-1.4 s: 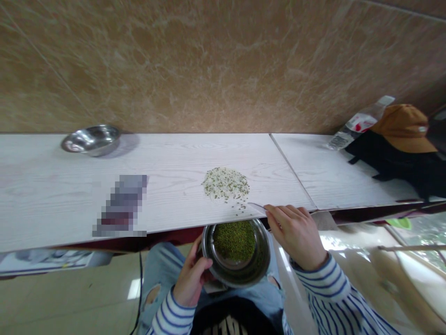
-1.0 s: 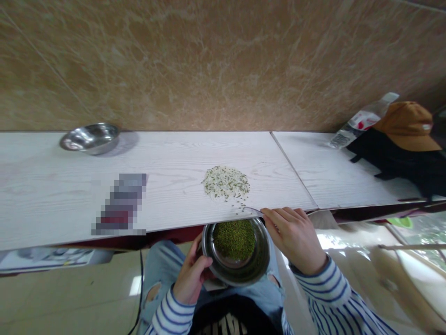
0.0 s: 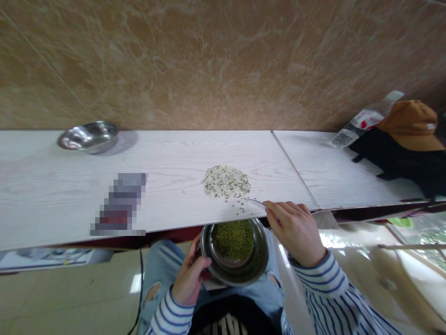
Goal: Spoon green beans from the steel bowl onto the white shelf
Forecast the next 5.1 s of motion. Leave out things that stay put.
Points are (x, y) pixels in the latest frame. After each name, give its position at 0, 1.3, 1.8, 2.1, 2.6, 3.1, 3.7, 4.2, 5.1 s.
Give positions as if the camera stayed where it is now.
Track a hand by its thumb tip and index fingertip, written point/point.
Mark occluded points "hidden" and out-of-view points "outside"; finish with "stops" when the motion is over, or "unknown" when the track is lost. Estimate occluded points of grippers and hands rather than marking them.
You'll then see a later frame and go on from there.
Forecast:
steel bowl of green beans: (234, 251) (232, 251) (231, 251) (231, 251) (227, 251) (225, 250) (226, 251) (233, 250) (225, 251)
metal spoon: (258, 203) (253, 203) (247, 205) (245, 204) (237, 201) (235, 204) (235, 208) (236, 219) (227, 193)
left hand: (211, 256)/(204, 233) (208, 257)/(202, 233) (207, 256)/(200, 233) (206, 256)/(200, 233) (202, 256)/(195, 234) (201, 256)/(194, 233) (202, 256)/(195, 234) (208, 255)/(202, 230) (201, 255)/(194, 232)
right hand: (269, 211)/(264, 205) (267, 210)/(259, 205) (260, 212)/(253, 206) (258, 211)/(252, 206) (249, 207)/(243, 202) (249, 208)/(242, 204) (249, 212)/(243, 209) (249, 222)/(242, 218) (237, 197)/(233, 195)

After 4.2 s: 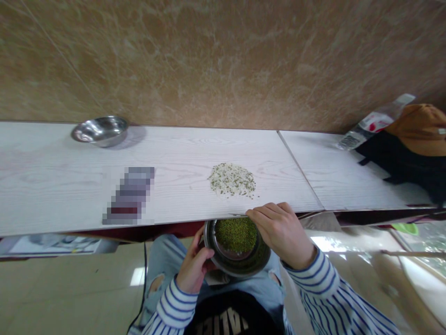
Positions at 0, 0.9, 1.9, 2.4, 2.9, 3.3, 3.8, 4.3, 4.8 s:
metal spoon: (241, 215) (233, 190) (263, 181) (255, 184) (260, 184) (260, 189) (258, 194) (256, 198) (259, 203)
right hand: (254, 219)/(247, 215) (243, 195)/(239, 192) (270, 187)/(267, 183) (260, 192)/(256, 187) (269, 191)/(266, 187) (268, 196)/(265, 192) (268, 202)/(263, 197) (266, 207)/(261, 201) (270, 211)/(264, 206)

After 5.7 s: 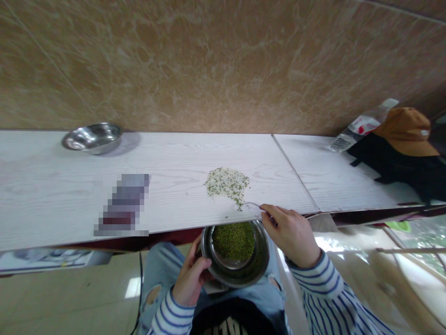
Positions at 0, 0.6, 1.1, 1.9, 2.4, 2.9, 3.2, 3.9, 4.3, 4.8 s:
metal spoon: (254, 207) (252, 207) (253, 206) (255, 203) (251, 205) (250, 208) (247, 209) (233, 217) (240, 225) (246, 210)
right hand: (266, 214)/(260, 209) (265, 215)/(259, 210) (264, 215)/(259, 210) (267, 211)/(261, 206) (264, 212)/(258, 207) (262, 214)/(256, 210) (260, 214)/(254, 210) (246, 219)/(237, 216) (252, 229)/(244, 225) (259, 213)/(253, 210)

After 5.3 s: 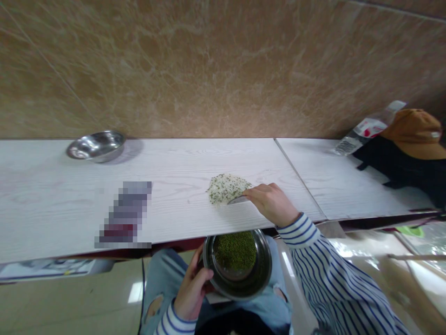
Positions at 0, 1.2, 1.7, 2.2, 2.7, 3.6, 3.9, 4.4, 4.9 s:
metal spoon: (240, 199) (243, 203) (248, 206) (251, 211) (252, 218) (250, 218) (254, 216) (252, 216) (250, 219)
right hand: (248, 197)/(243, 195) (253, 207)/(248, 204) (259, 212)/(252, 207) (264, 218)/(257, 212) (267, 225)/(259, 219) (264, 226)/(257, 220) (268, 224)/(261, 218) (265, 224)/(258, 218) (264, 225)/(256, 219)

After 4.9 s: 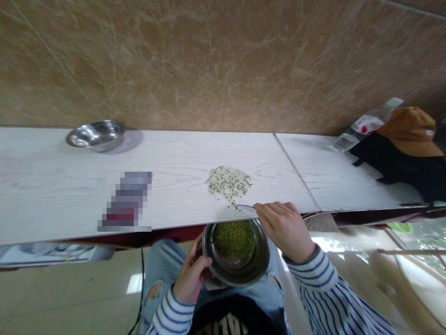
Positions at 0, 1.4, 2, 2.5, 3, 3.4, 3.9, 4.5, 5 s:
metal spoon: (247, 207) (248, 204) (246, 205) (245, 208) (245, 210) (243, 209) (245, 206) (242, 207) (238, 205)
right hand: (261, 214)/(254, 209) (259, 211)/(254, 207) (259, 210)/(253, 205) (259, 212)/(253, 208) (259, 216)/(252, 211) (256, 214)/(249, 210) (258, 212)/(251, 207) (255, 211)/(249, 207) (249, 209)/(242, 204)

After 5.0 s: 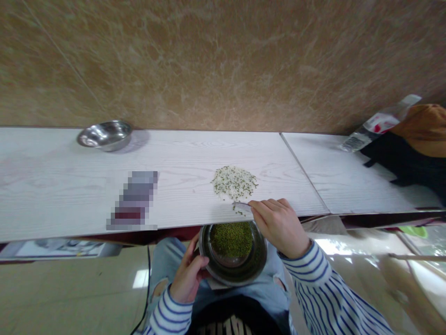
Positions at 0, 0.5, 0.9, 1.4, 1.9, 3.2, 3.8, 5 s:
metal spoon: (244, 206) (240, 220) (243, 206) (237, 183) (239, 179) (257, 195) (253, 203) (259, 193)
right hand: (255, 210)/(248, 205) (254, 226)/(246, 221) (256, 209)/(250, 205) (245, 182)/(242, 180) (248, 180)/(245, 178) (267, 201)/(263, 196) (263, 211)/(258, 205) (271, 198)/(266, 193)

